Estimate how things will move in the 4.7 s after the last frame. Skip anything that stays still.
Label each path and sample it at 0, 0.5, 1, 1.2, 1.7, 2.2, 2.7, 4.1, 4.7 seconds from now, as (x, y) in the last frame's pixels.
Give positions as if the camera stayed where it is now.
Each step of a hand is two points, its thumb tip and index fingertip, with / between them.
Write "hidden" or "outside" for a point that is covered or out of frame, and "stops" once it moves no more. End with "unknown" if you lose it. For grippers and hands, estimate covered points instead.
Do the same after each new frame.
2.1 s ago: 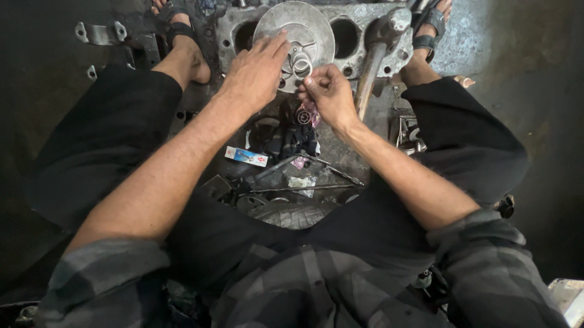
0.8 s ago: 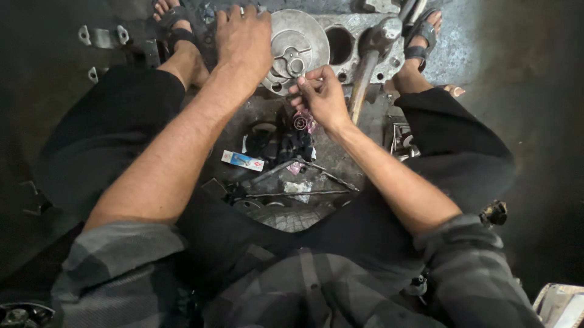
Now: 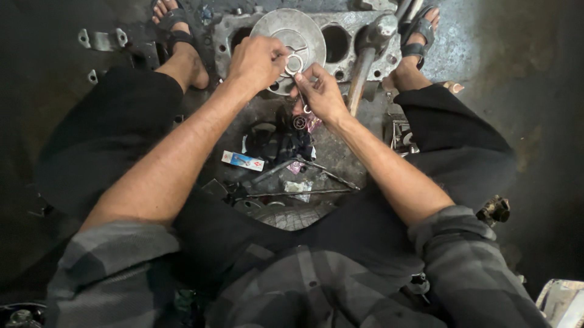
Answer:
small steel connecting rod: (300, 85) (301, 86) (299, 85) (300, 84) (299, 83) (299, 84) hidden (295, 86) (296, 98)
left hand: (285, 60)/(286, 51) (284, 70)/(282, 66) (284, 66)/(284, 64) (286, 63)/(283, 60) (285, 66)/(285, 64) (285, 67)/(286, 64) (271, 65)/(285, 37) (283, 63)/(281, 58) (273, 55)/(276, 41)
right hand: (297, 76)/(300, 83) (303, 64)/(306, 65) (303, 59)/(307, 62) (302, 57)/(306, 59) (303, 60)/(307, 63) (302, 60)/(307, 65) (311, 84)/(316, 66) (299, 60)/(303, 61) (309, 52)/(312, 51)

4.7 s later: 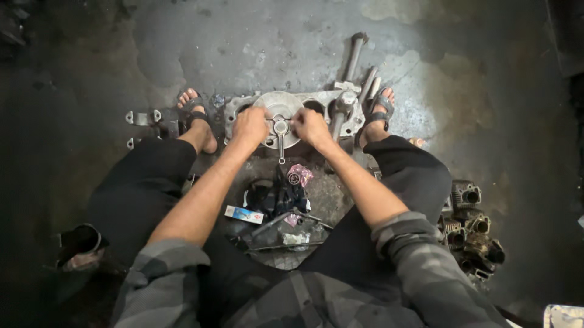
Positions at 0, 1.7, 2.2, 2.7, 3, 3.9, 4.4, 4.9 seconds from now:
crankshaft half (steel disc with shaft): hidden outside outside outside (406, 226) (311, 143) (263, 102) (283, 123)
dark striped rag: (281, 196) (281, 196) (281, 196) (281, 196) (280, 198) (278, 202) (414, 196) (313, 143)
right hand: (292, 121)/(295, 121) (400, 212)/(386, 207) outside outside (415, 257)/(430, 259) (275, 223)/(281, 217) (467, 209)/(418, 177) (325, 154)/(310, 140)

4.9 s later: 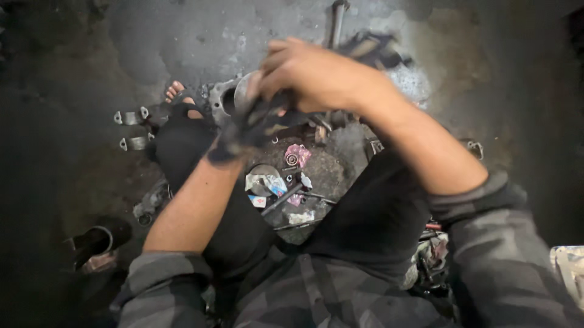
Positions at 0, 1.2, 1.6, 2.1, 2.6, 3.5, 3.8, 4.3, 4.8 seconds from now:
crankshaft half (steel disc with shaft): (251, 89) (276, 71) (274, 93) (292, 102) (284, 96) (397, 73) (435, 60) (365, 65) (282, 72)
dark striped rag: (283, 105) (262, 78) (320, 80) (304, 63) (357, 71) (352, 115) (367, 100) (329, 70) (309, 74)
left hand: (268, 64)/(299, 67) (228, 43)/(287, 16) (240, 52)/(295, 31) (269, 68)/(301, 70) (256, 66)/(290, 36) (350, 111)/(336, 107) (323, 117)/(320, 116) (336, 101)/(299, 44) (274, 44)/(307, 35)
right hand: (293, 111)/(274, 98) (258, 135)/(249, 105) (316, 97)/(302, 82) (314, 76)/(314, 62) (390, 38)/(358, 29) (431, 66)/(405, 47) (473, 54)/(451, 39) (397, 53)/(365, 45) (287, 116)/(286, 97)

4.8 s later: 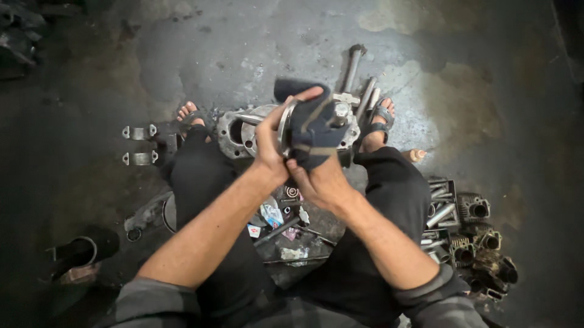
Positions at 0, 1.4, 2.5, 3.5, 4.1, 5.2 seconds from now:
crankshaft half (steel disc with shaft): (287, 126) (273, 129) (269, 128) (313, 155) (400, 157) (363, 154)
dark striped rag: (315, 126) (301, 152) (301, 143) (332, 137) (350, 175) (368, 155)
left hand: (283, 98)/(316, 93) (245, 90)/(300, 89) (251, 99)/(300, 81) (318, 137)/(308, 85) (314, 200)/(308, 192) (325, 160)/(327, 128)
right hand: (287, 165)/(288, 147) (283, 173)/(278, 158) (284, 171)/(282, 158) (337, 160)/(307, 144) (425, 127)/(398, 111) (380, 135)/(367, 134)

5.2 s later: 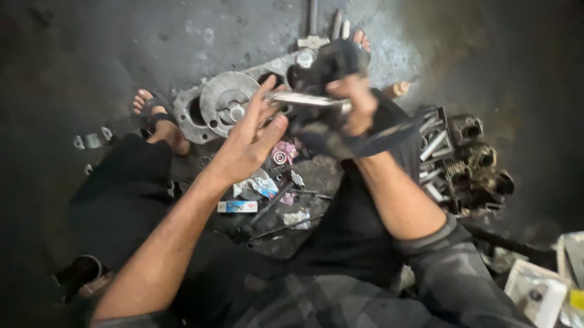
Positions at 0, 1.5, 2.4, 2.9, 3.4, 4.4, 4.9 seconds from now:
crankshaft half (steel disc with shaft): (334, 105) (251, 139) (207, 118) (222, 122) (229, 115) hidden hidden
dark striped rag: (339, 105) (306, 167) (359, 82) (274, 117) (269, 142) (284, 193) (284, 193)
left hand: (289, 125)/(283, 86) (201, 105)/(250, 86) (171, 84)/(201, 62) (192, 88)/(204, 79) (197, 83)/(222, 73) unknown
right hand: (348, 79)/(333, 81) (270, 172)/(263, 160) (408, 76)/(368, 51) (251, 147)/(248, 130) (260, 151)/(260, 150) (320, 148)/(324, 122) (564, 267)/(576, 253)

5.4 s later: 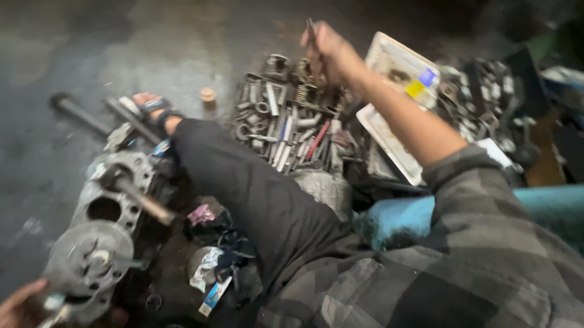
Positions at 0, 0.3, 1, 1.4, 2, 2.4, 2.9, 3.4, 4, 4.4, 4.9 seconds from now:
crankshaft half (steel disc with shaft): (59, 314) (50, 316) (7, 280) outside (28, 282) (68, 285) outside outside outside outside outside
thin flat metal strip: (313, 38) (258, 150) (69, 247) (75, 245) (87, 240) (33, 261) (29, 295) outside outside hidden hidden
small plastic oil bottle: (208, 99) (208, 99) (208, 99) (208, 99) (208, 99) (208, 99) (208, 99) (184, 92) (149, 81) (23, 187) (50, 246)
left hand: (27, 296)/(39, 269) (11, 312)/(43, 279) outside outside outside/(3, 259) (34, 275)/(20, 253) (14, 327)/outside outside outside outside outside
right hand: (316, 42)/(310, 45) (274, 154)/(262, 155) (105, 222)/(101, 220) (109, 223)/(105, 222) (117, 216)/(109, 219) (77, 242)/(54, 218) (57, 293)/(13, 281) unknown

